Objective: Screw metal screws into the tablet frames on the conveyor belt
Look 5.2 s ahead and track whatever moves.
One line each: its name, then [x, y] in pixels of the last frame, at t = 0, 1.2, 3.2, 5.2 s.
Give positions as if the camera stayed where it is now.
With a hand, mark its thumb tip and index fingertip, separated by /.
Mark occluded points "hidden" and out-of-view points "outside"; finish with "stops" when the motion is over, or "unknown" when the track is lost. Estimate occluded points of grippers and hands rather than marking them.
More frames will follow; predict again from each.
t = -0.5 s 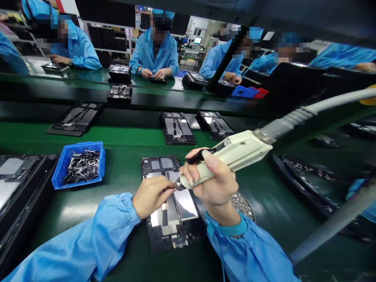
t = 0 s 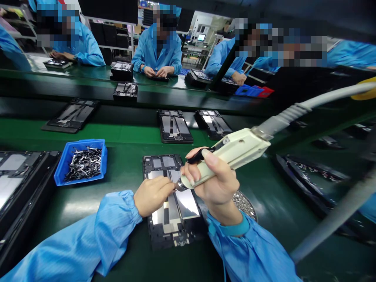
cream electric screwdriver: [226, 157] [160, 132] hidden [332, 211]
black tablet frame: [172, 200] [172, 200] hidden [62, 115]
left hand: [175, 188]/[173, 190] [147, 158]/[149, 160] unknown
right hand: [203, 150]/[190, 158] [145, 128]/[145, 135] unknown

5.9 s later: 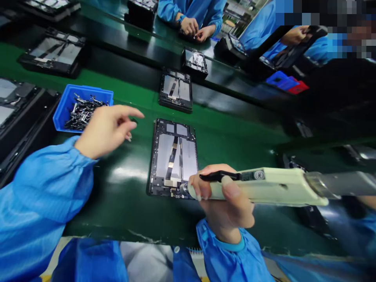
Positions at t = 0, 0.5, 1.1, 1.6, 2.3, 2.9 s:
cream electric screwdriver: [258, 187] [337, 229] [339, 210] [336, 207] [258, 134] [203, 82]
small metal bracket: hidden hidden [189, 154] [175, 130] [159, 116] [161, 121]
left hand: [136, 124]/[139, 116] [188, 163]/[189, 166] [198, 154]/[183, 152] [176, 131]/[169, 131] [158, 116]/[155, 118] [157, 119]/[158, 122]
right hand: [225, 180]/[206, 177] [289, 214]/[241, 189] [315, 190]/[282, 186] [310, 189]/[276, 187] unknown

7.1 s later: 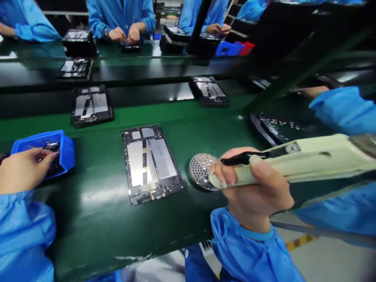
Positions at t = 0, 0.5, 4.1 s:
cream electric screwdriver: [288, 163] [181, 172] [249, 156]
right hand: [244, 158]/[222, 159] [156, 175]/[154, 175] [238, 145]/[221, 150]

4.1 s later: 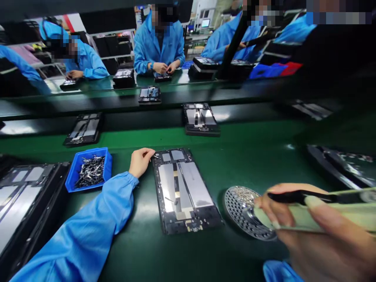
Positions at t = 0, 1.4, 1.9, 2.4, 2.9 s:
cream electric screwdriver: [326, 213] [178, 129] [162, 128] [159, 130] [331, 190]
left hand: [154, 150]/[154, 154] [156, 154]/[158, 150] [156, 155]/[159, 156] [155, 154]/[157, 156] [178, 199]/[173, 198]
right hand: [307, 196]/[278, 194] [158, 127]/[163, 136] [147, 124]/[152, 132] [144, 126]/[150, 135] [274, 175]/[242, 169]

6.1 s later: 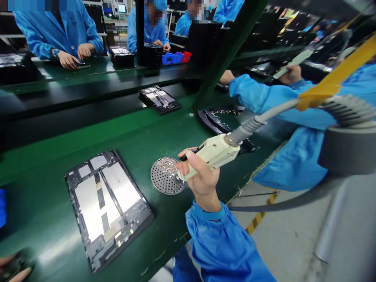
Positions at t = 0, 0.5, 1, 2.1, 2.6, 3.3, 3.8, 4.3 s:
cream electric screwdriver: [210, 156] [201, 155] [197, 154] [108, 257] [209, 169] [205, 161] [198, 159] hidden
small metal bracket: hidden hidden hidden hidden [122, 191] [120, 195] [106, 192] [76, 171]
right hand: [184, 151]/[186, 160] [178, 151]/[183, 163] [177, 153]/[177, 158] [96, 261]/[94, 244] [195, 172]/[176, 172] [183, 158]/[180, 162] [180, 161]/[179, 164] unknown

